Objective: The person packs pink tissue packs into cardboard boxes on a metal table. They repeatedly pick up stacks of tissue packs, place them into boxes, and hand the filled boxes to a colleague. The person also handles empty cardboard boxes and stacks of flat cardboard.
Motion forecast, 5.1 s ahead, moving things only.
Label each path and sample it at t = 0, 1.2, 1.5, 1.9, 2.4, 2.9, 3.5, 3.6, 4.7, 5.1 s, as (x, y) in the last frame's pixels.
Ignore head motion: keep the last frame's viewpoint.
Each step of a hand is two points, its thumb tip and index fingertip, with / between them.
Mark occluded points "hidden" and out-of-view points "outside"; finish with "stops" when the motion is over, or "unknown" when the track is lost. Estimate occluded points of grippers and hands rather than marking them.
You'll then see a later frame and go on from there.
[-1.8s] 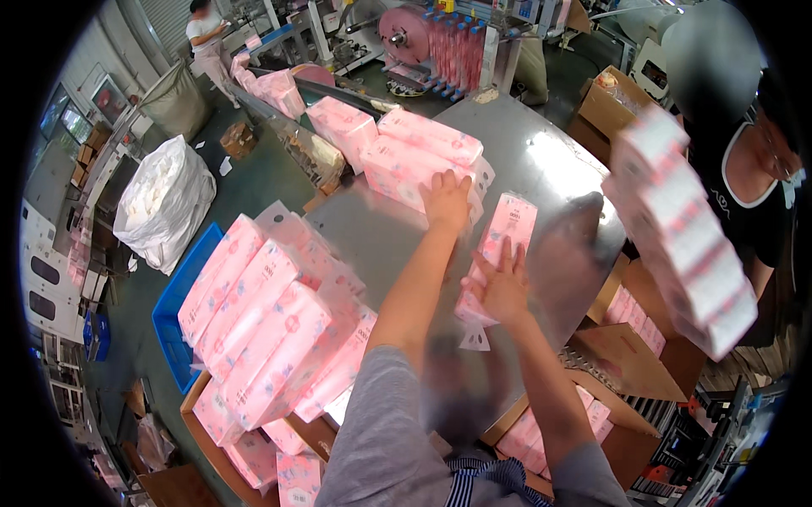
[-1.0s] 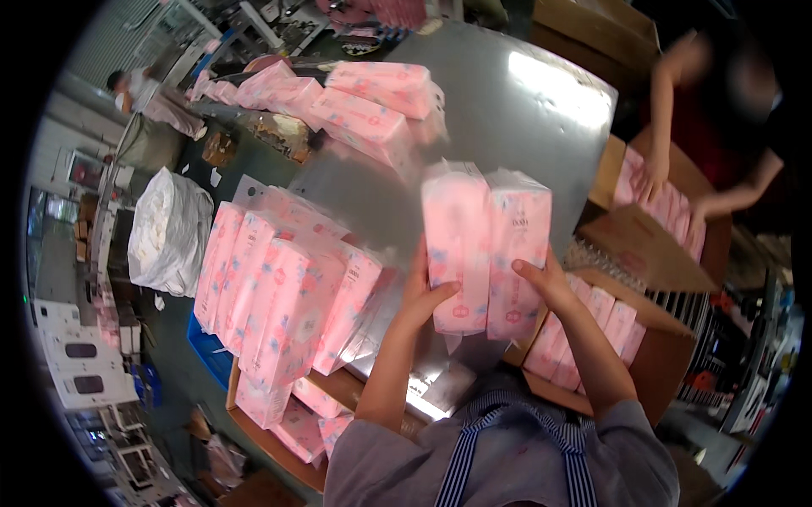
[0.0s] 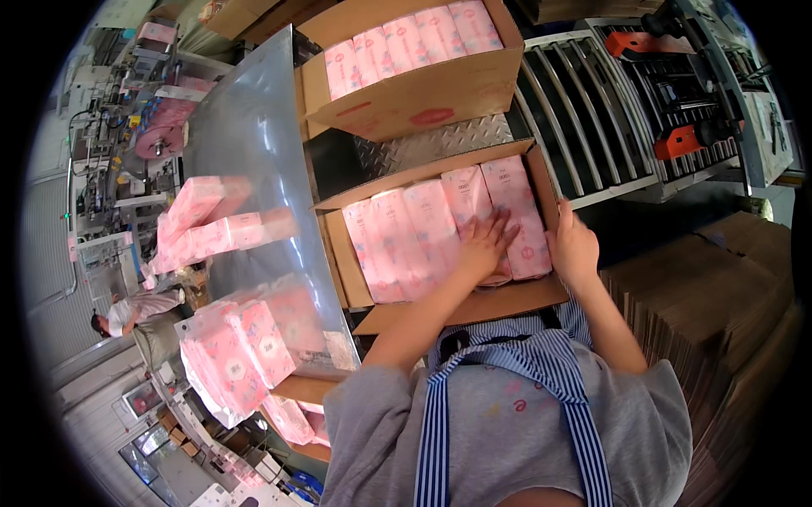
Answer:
cardboard box: (444, 234) (499, 203) (571, 141) (633, 85) (667, 76) (695, 88) (695, 88) (695, 88) hidden hidden
left hand: (509, 274)/(518, 229) (439, 244)/(409, 232) (491, 181)/(471, 178) (557, 87)/(528, 83) (621, 88)/(596, 71) (530, 204)/(524, 203) (507, 228)/(506, 220) (511, 231)/(510, 223) (649, 345)/(670, 286) (447, 285)/(434, 290)
right hand: (554, 231)/(562, 200) (570, 170)/(578, 158) (613, 85)/(617, 75) (659, 67)/(655, 52) (628, 134)/(628, 108) (665, 140)/(672, 120) unknown

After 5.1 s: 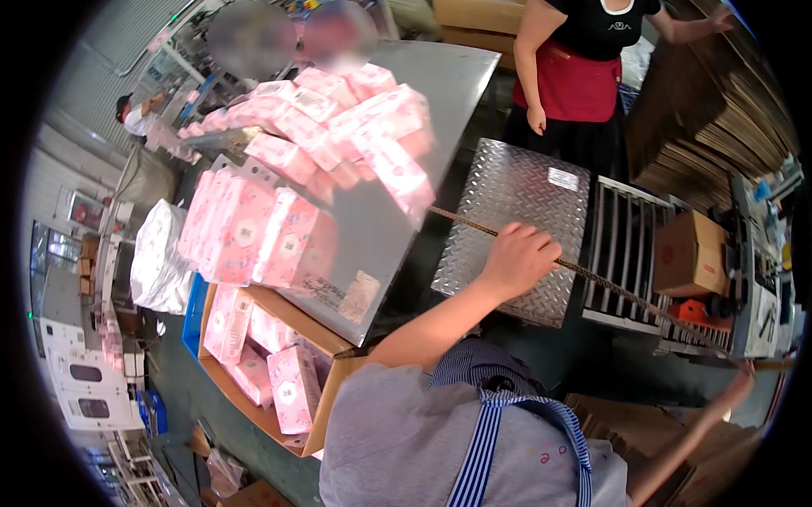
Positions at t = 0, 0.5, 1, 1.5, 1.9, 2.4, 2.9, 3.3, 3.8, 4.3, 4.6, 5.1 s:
cardboard box: (596, 279) (583, 234) (566, 273) (570, 264) (576, 267) (553, 267) (536, 270) (494, 213) stops
row of five pink tissue packs: hidden hidden hidden hidden hidden hidden hidden (361, 237) (337, 271) (352, 240) (350, 230) (363, 228)
left hand: (557, 263)/(551, 258) (538, 177)/(534, 174) (549, 232)/(550, 224) (521, 252)/(516, 220) (490, 221)/(488, 218) (480, 239)/(466, 225) (436, 237)/(427, 215) (355, 267)/(328, 265) (339, 291)/(308, 303) (339, 293)/(297, 299) (328, 295)/(309, 304) (302, 299)/(325, 301)
right hand: (686, 348)/(707, 327) (606, 305)/(613, 300) (600, 373)/(602, 321) (643, 280)/(642, 281) (662, 306)/(652, 311) (641, 294)/(654, 277) (606, 259)/(617, 240) (377, 241)/(377, 211) (351, 170)/(343, 145) (376, 150)/(364, 115) (423, 152)/(420, 113) (405, 155)/(413, 164)

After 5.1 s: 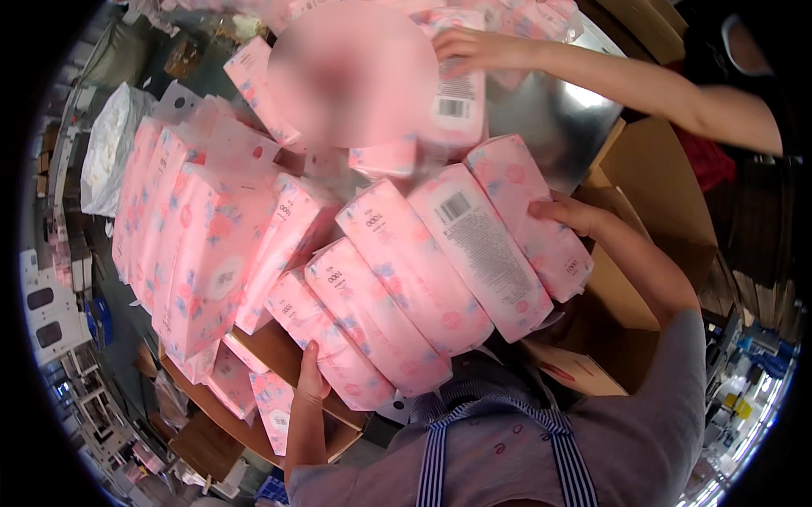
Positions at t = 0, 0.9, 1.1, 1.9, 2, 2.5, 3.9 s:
row of five pink tissue packs: (419, 273) (603, 366) (570, 346) (566, 344) (552, 349) (520, 318) hidden
left hand: (308, 340)/(331, 327) (592, 292)/(586, 296) (554, 296)/(554, 278) (545, 348)/(537, 316) (533, 353)/(533, 318) (491, 332)/(489, 326) (331, 380)/(332, 377)
right hand: (532, 209)/(514, 193) (650, 382)/(645, 373) (603, 353)/(611, 339) (567, 357)/(583, 347) (547, 363)/(573, 352) (534, 336)/(540, 317) (306, 422)/(302, 413)

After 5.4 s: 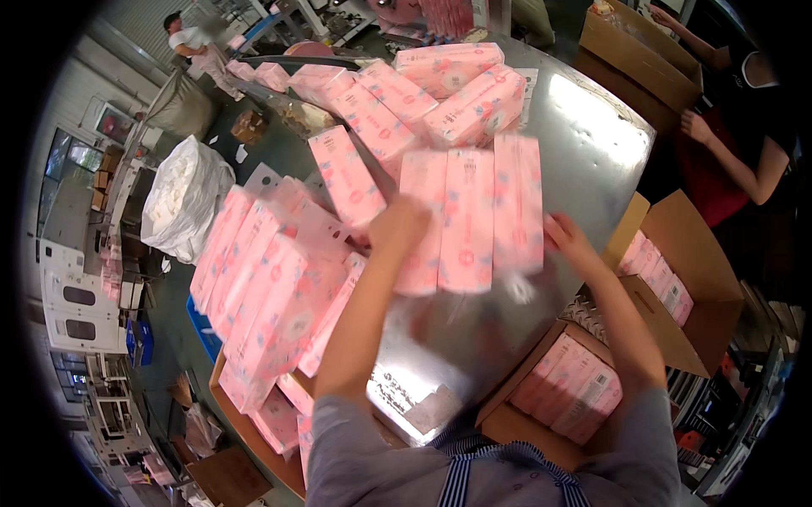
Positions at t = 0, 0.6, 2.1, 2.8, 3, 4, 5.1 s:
cardboard box: (558, 393) (558, 393) (558, 393) (558, 393) (558, 393) (612, 425) (725, 405)
row of three pink tissue packs: (469, 215) (484, 253) (558, 421) (558, 421) (558, 421) (558, 421) hidden
pair of pink tissue packs: hidden hidden (484, 272) (571, 309) (614, 445) (622, 419) hidden
left hand: (427, 212)/(408, 209) (424, 319)/(419, 274) (443, 190)/(438, 174) (512, 396)/(518, 353) (587, 445)/(582, 428) (567, 430)/(570, 402) (671, 362)/(660, 349)
right hand: (547, 220)/(547, 218) (542, 306)/(553, 247) (484, 325)/(508, 269) (584, 407)/(620, 344) (623, 479)/(626, 460) (597, 477)/(618, 445) (724, 387)/(730, 386)

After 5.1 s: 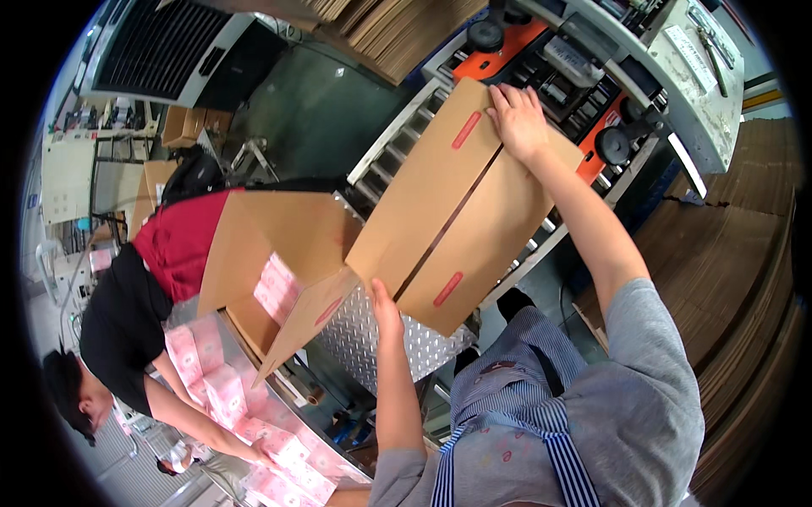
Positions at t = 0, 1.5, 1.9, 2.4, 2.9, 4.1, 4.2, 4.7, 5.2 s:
cardboard box: (459, 203) (634, 189) (634, 189) hidden hidden hidden hidden hidden hidden
cardboard box: hidden hidden hidden outside (401, 422) (385, 389) (386, 397) (387, 372) (379, 395)
left hand: (377, 280)/(373, 272) (399, 331)/(394, 314) (430, 351)/(433, 337) (494, 447)/(489, 430) (366, 467)/(356, 469) (370, 426)/(354, 411) (376, 431)/(360, 419) (312, 418)/(300, 412) (325, 426)/(333, 407)

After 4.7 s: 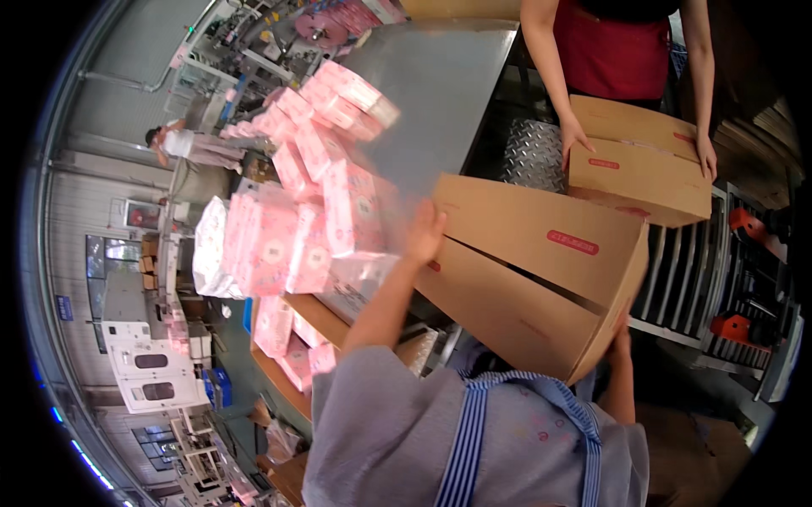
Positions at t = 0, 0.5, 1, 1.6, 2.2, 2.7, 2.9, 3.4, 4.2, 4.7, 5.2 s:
cardboard box: (539, 273) (579, 278) (581, 298) (570, 282) (515, 254) (515, 254) (515, 254) (515, 254) (515, 254) (515, 254) hidden
row of five pink tissue packs: hidden hidden (362, 244) (362, 244) (376, 188) (363, 164) (353, 163) (370, 162) (370, 158) (381, 163) (420, 247)
left hand: (453, 222)/(437, 205) (484, 242)/(487, 239) (492, 267)/(489, 263) (467, 267)/(462, 255) (396, 199)/(378, 182) (341, 155)/(321, 149) (331, 165)/(307, 163) (365, 197)/(339, 176) (317, 162)/(332, 169) (323, 172)/(344, 176) (325, 192)/(351, 200)
right hand: (645, 319)/(633, 315) (613, 318)/(627, 285) (684, 347)/(697, 327) (670, 330)/(680, 323) (444, 233)/(464, 197) (408, 166)/(420, 138) (411, 164)/(420, 135) (424, 158)/(438, 113) (448, 125)/(464, 133) (459, 127)/(465, 138) (594, 177)/(584, 208)

